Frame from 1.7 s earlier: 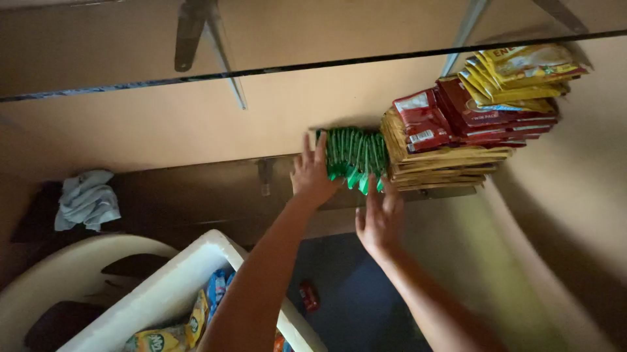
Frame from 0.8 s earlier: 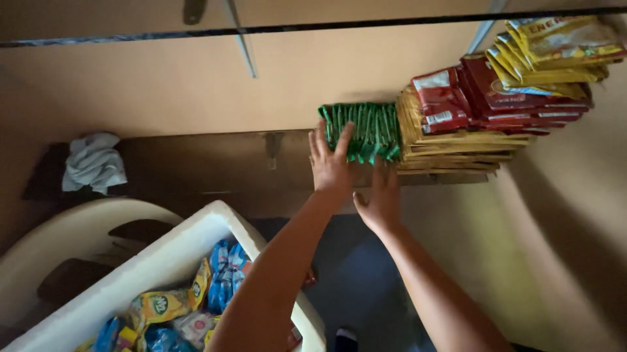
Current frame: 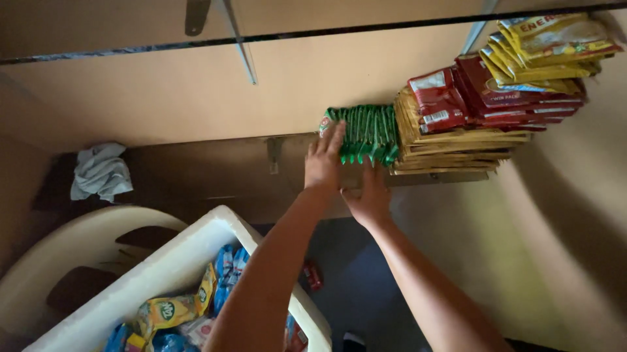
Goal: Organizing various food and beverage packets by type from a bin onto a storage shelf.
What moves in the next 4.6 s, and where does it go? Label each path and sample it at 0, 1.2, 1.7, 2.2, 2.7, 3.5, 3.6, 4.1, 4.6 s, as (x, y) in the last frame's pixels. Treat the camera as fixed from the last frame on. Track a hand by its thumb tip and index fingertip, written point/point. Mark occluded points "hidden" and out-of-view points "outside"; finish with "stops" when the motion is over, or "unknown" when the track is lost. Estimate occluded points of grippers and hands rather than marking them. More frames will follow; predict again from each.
bundle of green sachets: (362, 133) (381, 133) stops
strip of blue milk sachets: (118, 337) (118, 337) outside outside outside outside outside outside outside
left hand: (335, 156)/(345, 125) (304, 221)/(298, 197) outside/(163, 350) outside outside/(64, 328) outside outside outside/(149, 347) outside
right hand: (343, 190)/(368, 155) (305, 226)/(310, 194) outside/(207, 343) outside/(210, 335) outside/(161, 320) (183, 322)/(182, 319) (190, 281)/(188, 270) (158, 300)/(125, 306) (179, 279)/(165, 250)

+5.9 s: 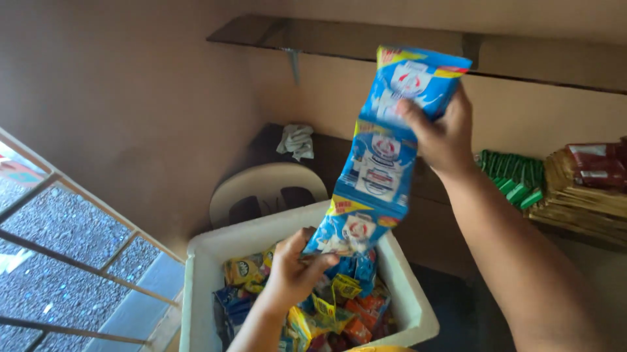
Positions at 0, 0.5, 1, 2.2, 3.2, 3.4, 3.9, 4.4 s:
strip of blue milk sachets: (380, 164) (366, 170) (401, 159) (396, 177) (388, 200) (395, 204) (415, 202) (403, 209)
left hand: (332, 253)/(324, 241) (353, 179)/(337, 172) (365, 224)/(341, 197) (389, 192)/(351, 139) (368, 186)/(351, 185) (377, 193)/(359, 191) (370, 261)/(358, 239) (371, 233)/(353, 222)
right hand: (401, 102)/(420, 75) (363, 180)/(393, 143) (411, 147)/(425, 132) (391, 174)/(417, 144) (454, 215)/(445, 161) (397, 228)/(447, 160) (446, 185)/(457, 172) (422, 198)/(481, 168)

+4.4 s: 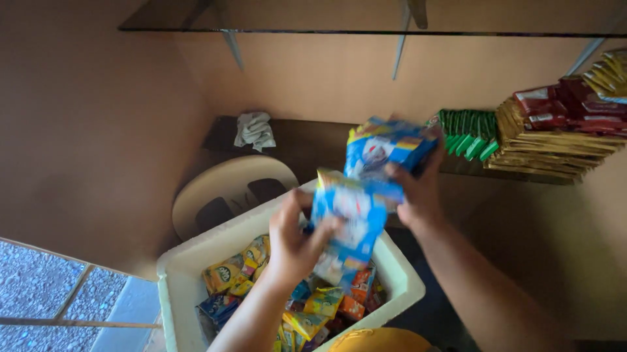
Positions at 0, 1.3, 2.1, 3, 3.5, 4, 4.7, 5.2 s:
strip of blue milk sachets: (370, 186) (363, 202) (374, 202) (389, 144) (378, 132) (392, 129) (396, 126) (403, 128)
left hand: (341, 220)/(321, 212) (323, 211)/(316, 194) (355, 227)/(340, 195) (387, 166)/(360, 126) (367, 155)/(353, 120) (386, 148)/(362, 105) (396, 146)/(375, 109) (379, 167)/(355, 131)
right hand: (388, 170)/(440, 127) (390, 195)/(424, 176) (384, 199)/(417, 180) (395, 136)/(436, 110) (391, 131)/(413, 109) (412, 147)/(419, 116) (419, 148)/(418, 118) (399, 174)/(413, 143)

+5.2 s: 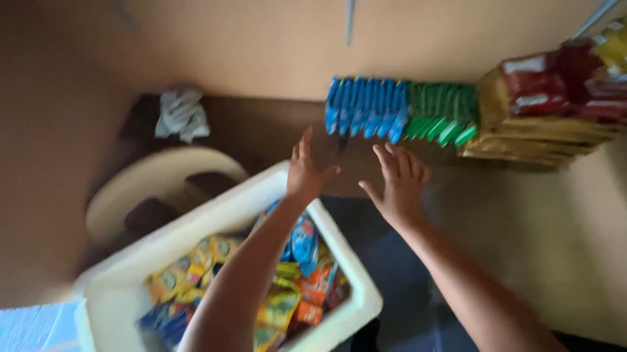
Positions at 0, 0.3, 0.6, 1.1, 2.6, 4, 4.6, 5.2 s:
blue Bear Brand milk pouch: hidden (241, 288) (241, 288) (241, 288) (266, 255) (290, 322) (292, 343) (229, 346)
left hand: (339, 171)/(307, 127) (272, 235)/(248, 210) (239, 306)/(225, 290) (237, 299)/(224, 281) (210, 280)/(210, 258) outside outside outside
right hand: (361, 184)/(378, 147) (300, 249)/(308, 214) (270, 303)/(263, 270) (288, 325)/(282, 302) (296, 245)/(277, 231) (333, 285)/(326, 271) (323, 306)/(325, 302) (286, 325)/(298, 302)

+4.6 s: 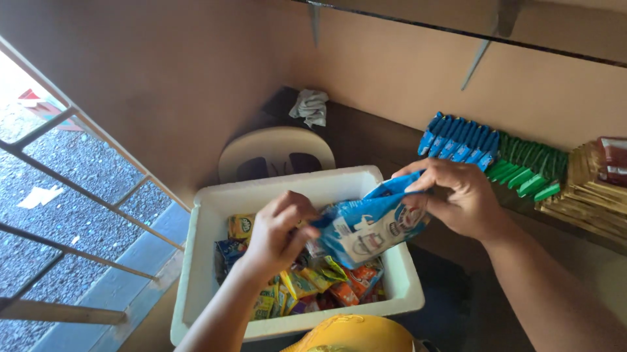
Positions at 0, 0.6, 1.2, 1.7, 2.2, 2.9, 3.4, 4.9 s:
blue Bear Brand milk pouch: (374, 223) (329, 209) (339, 199) (324, 193) (288, 186) (306, 200) (300, 205) (371, 200)
left hand: (323, 231)/(314, 218) (283, 220)/(270, 214) (297, 208)/(286, 203) (312, 214)/(294, 159) (272, 184)/(277, 174) (286, 194)/(277, 173) (273, 156)/(262, 168) (356, 206)/(353, 199)
right hand: (407, 203)/(412, 195) (373, 211)/(387, 200) (359, 185)/(385, 179) (332, 186)/(362, 168) (328, 217)/(347, 189) (345, 214)/(350, 196) (347, 227)/(349, 205) (390, 205)/(384, 206)

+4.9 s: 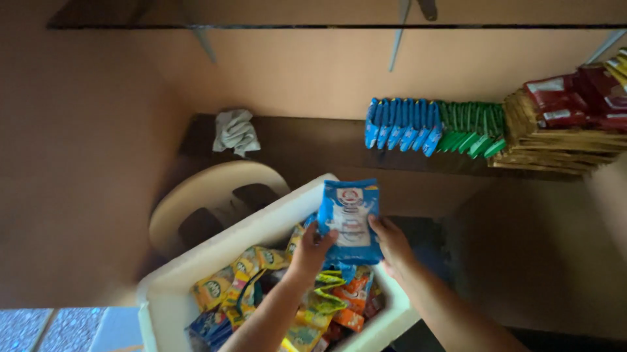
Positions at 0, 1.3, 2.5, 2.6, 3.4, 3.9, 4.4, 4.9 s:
blue Bear Brand milk pouch: (350, 220) (346, 137) stops
blue Bear Brand milk pouch: hidden (316, 233) (341, 257) (342, 260) (318, 321) (330, 338) (369, 327) (373, 302)
left hand: (336, 233)/(329, 223) (320, 157)/(307, 149) (367, 329)/(363, 316) (364, 342)/(356, 334) (315, 343)/(273, 320) outside (334, 330)/(305, 330) (367, 308)/(333, 269)
right hand: (370, 217)/(363, 218) (364, 202)/(366, 188) (360, 244)/(336, 244) (361, 240)/(335, 235) (342, 314)/(326, 275) (374, 312)/(375, 296) (373, 299)/(383, 283) (369, 290)/(369, 245)

